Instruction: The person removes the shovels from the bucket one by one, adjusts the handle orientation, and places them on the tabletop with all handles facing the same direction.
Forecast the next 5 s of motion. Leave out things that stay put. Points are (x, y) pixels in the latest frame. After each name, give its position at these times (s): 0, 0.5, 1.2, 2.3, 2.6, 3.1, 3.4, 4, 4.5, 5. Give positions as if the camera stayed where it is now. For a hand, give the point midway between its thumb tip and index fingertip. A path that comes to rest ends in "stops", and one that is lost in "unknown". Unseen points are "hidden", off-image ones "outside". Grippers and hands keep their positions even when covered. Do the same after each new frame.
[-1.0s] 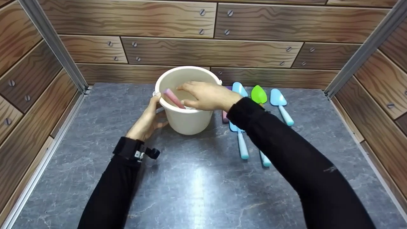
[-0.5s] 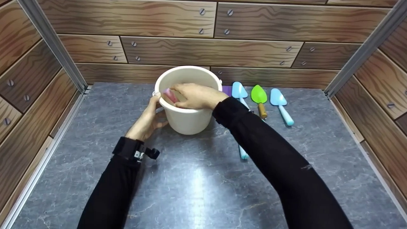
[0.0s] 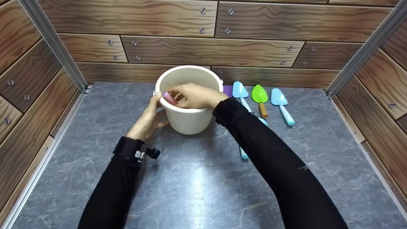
purple shovel with pink handle: (174, 102) (174, 104) (180, 97) (190, 79) (195, 76) (202, 69) (210, 64) (232, 58) (248, 60) (263, 64)
right hand: (177, 104) (179, 109) (181, 93) (199, 76) (204, 74) (215, 69) (224, 65) (248, 61) (263, 63) (277, 67)

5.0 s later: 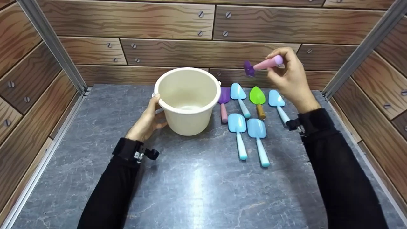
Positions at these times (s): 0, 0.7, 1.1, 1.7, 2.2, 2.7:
purple shovel with pink handle: (259, 66) (278, 74) (284, 78) (292, 83) (298, 88) (302, 94)
right hand: (273, 69) (290, 76) (296, 80) (303, 84) (308, 89) (312, 94)

